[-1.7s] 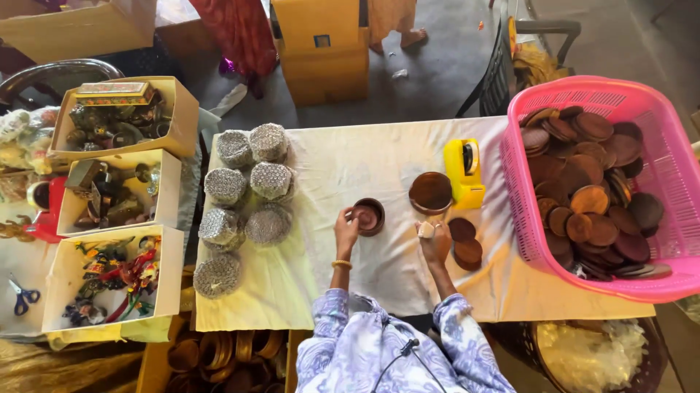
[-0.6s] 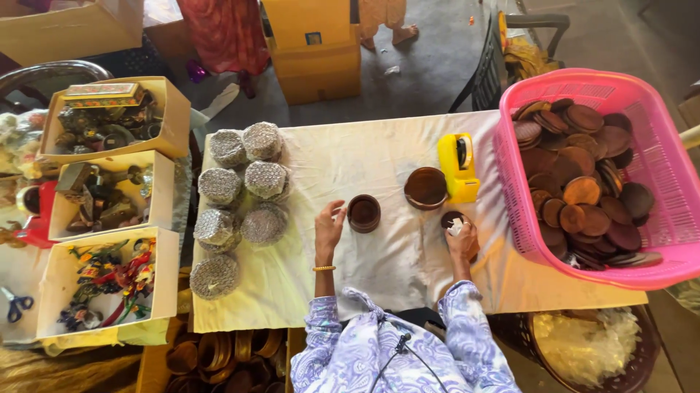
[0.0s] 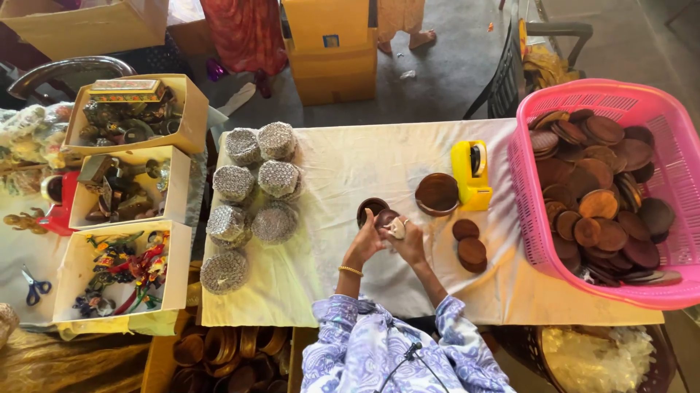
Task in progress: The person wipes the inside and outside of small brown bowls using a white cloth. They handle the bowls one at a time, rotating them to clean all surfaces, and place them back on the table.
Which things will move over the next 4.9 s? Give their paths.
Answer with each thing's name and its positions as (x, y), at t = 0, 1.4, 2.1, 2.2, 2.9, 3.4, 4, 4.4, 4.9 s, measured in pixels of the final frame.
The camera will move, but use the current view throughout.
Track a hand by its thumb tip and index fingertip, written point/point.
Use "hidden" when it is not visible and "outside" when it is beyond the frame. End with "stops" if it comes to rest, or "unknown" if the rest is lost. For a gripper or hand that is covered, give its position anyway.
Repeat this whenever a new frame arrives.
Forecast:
white wiping cloth: (397, 228) (391, 215) (386, 212) (379, 219) (385, 218) (378, 218) (382, 219) (398, 223) (384, 218)
left hand: (370, 211)/(390, 211) (374, 217)/(385, 217) (387, 233)/(389, 225) (386, 232)/(388, 223) (388, 238)/(390, 225) (388, 234)/(391, 226) (387, 230)/(385, 220) (389, 222)/(389, 208) (382, 230)/(383, 224)
right hand: (382, 231)/(394, 223) (391, 224)/(386, 208) (394, 222)/(388, 208) (392, 229)/(385, 210) (390, 224)/(389, 206) (386, 224)/(377, 212) (392, 227)/(383, 208) (395, 225)/(394, 217) (395, 226)/(386, 207)

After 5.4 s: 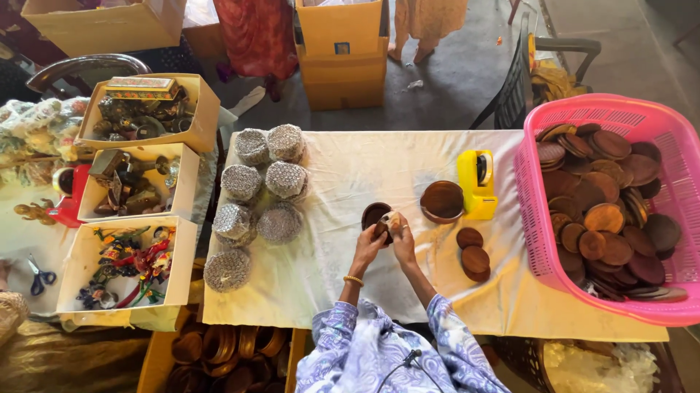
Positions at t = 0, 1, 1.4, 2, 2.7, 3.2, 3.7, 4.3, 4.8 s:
white wiping cloth: (394, 222) (378, 226) (388, 222) (385, 224) (398, 233) (388, 225) (406, 229) (383, 224) (388, 227)
shallow brown wooden disc: (384, 227) (382, 235) (386, 233) (383, 235) (393, 223) (389, 235) (392, 226) (385, 236) (394, 246)
left hand: (387, 233)/(386, 230) (387, 242)/(389, 238) (394, 244)/(390, 230) (383, 239)/(386, 228) (390, 222)/(391, 212) (387, 229)/(388, 221) (390, 229)/(391, 222) (390, 240)/(387, 234) (393, 229)/(401, 243)
right hand: (395, 221)/(396, 210) (387, 234)/(378, 221) (395, 225)/(392, 213) (394, 233)/(394, 213) (400, 234)/(392, 230) (402, 237)/(397, 218) (404, 232)/(409, 220) (392, 235)/(383, 220) (401, 244)/(393, 226)

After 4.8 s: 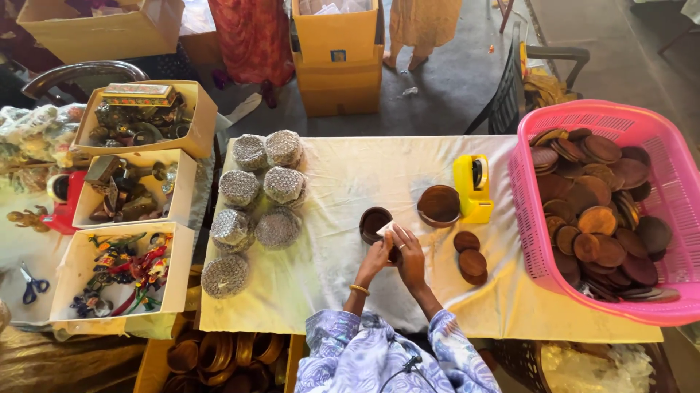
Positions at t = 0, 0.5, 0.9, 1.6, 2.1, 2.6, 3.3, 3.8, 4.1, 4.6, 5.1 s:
white wiping cloth: (386, 230) (390, 230) (384, 236) (388, 235) (385, 235) (385, 235) (376, 230) (388, 232) (391, 237) (392, 244) (384, 239)
shallow brown wooden disc: (392, 250) (388, 244) (378, 241) (391, 253) (390, 256) (388, 257) (374, 240) (378, 238) (389, 253) (392, 255) (378, 247)
left hand: (391, 233)/(398, 247) (376, 230)/(384, 236) (364, 227)/(378, 227) (382, 229)/(390, 243) (383, 241)/(389, 247) (382, 241)/(389, 251) (364, 227)/(380, 244) (370, 226)/(377, 247) (384, 241)/(386, 261) (380, 239)/(386, 267) (367, 235)/(376, 258)
right hand: (399, 247)/(391, 229) (400, 244)/(393, 224) (393, 249)/(390, 229) (397, 237)/(392, 228) (394, 239)/(388, 229) (393, 240)/(389, 230) (384, 236)/(380, 226) (386, 239)/(386, 224) (392, 234)/(383, 232) stops

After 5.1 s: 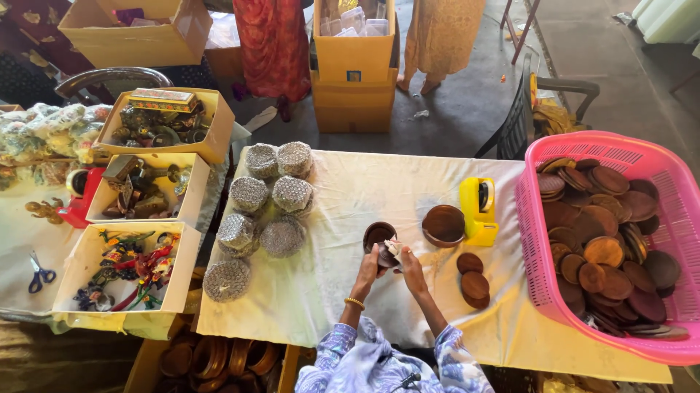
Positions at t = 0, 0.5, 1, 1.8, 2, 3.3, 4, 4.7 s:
white wiping cloth: (394, 248) (396, 249) (393, 251) (398, 249) (404, 257) (408, 246) (404, 246) (402, 251)
shallow brown wooden disc: (387, 255) (393, 257) (387, 253) (391, 257) (405, 269) (403, 258) (402, 259) (394, 251)
left hand: (376, 243)/(385, 266) (387, 245)/(393, 263) (379, 243)/(390, 259) (380, 242)/(392, 252) (396, 260)/(402, 268) (400, 248)/(407, 263) (387, 241)/(399, 258) (385, 243)/(388, 264)
right hand: (405, 246)/(392, 240) (410, 243)/(392, 242) (403, 246)/(391, 242) (400, 251)/(397, 241) (421, 247)/(405, 260) (428, 241)/(403, 241) (423, 241)/(400, 245) (418, 235)/(396, 244)

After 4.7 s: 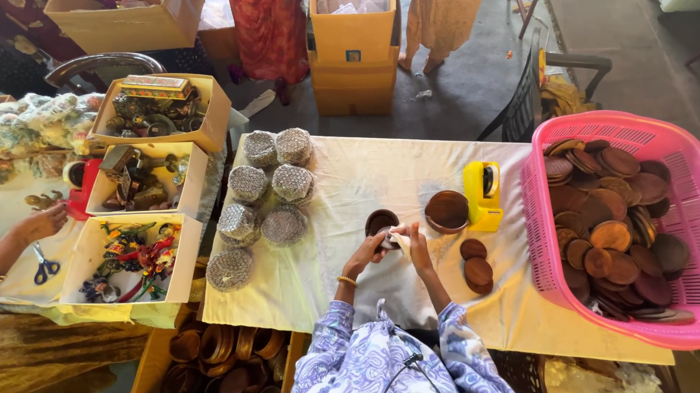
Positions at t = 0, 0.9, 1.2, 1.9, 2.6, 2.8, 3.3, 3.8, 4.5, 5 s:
white wiping cloth: (399, 239) (392, 236) (392, 236) (405, 234) (386, 243) (394, 231) (387, 234) (397, 226) (395, 231) (388, 231)
shallow brown wooden disc: (390, 239) (395, 252) (396, 253) (396, 230) (384, 254) (385, 243) (383, 242) (394, 239) (391, 244) (386, 246)
left hand: (381, 231)/(385, 252) (394, 250)/(396, 259) (396, 251)/(395, 261) (398, 233)/(397, 243) (387, 254)/(382, 248) (390, 247)/(386, 242) (383, 240)/(381, 235) (392, 239)/(391, 240) (390, 237)/(394, 232) (381, 234)/(390, 234)
right hand: (415, 223)/(393, 232) (393, 238)/(392, 227) (396, 236)/(390, 227) (412, 232)/(402, 230) (388, 243)/(387, 233) (395, 229)/(393, 229) (390, 239)/(390, 227) (400, 224)/(398, 214) (401, 237)/(401, 224) (395, 246)/(394, 228)

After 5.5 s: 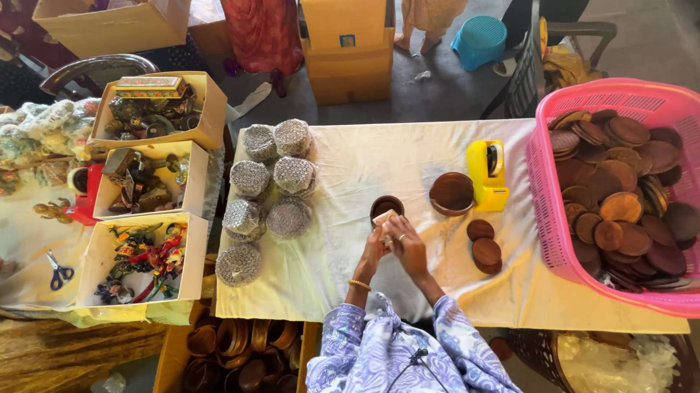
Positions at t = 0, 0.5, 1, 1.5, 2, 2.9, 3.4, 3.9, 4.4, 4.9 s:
white wiping cloth: (385, 221) (388, 220) (392, 223) (383, 218) (377, 220) (409, 217) (380, 222) (379, 221) (387, 214) (385, 219)
left hand: (378, 220)/(392, 221) (377, 216)/(398, 223) (379, 215)/(399, 219) (368, 214)/(389, 212) (354, 216)/(385, 210) (383, 222)/(392, 224) (361, 214)/(385, 214) (361, 213)/(389, 213) (373, 216)/(397, 213) (372, 216)/(398, 211)
right hand: (391, 234)/(387, 220) (396, 241)/(390, 221) (395, 233)/(391, 220) (385, 232)/(384, 216) (379, 234)/(378, 218) (404, 217)/(407, 213) (380, 233)/(378, 224) (374, 237)/(373, 229) (395, 219)/(393, 203) (383, 233)/(384, 214)

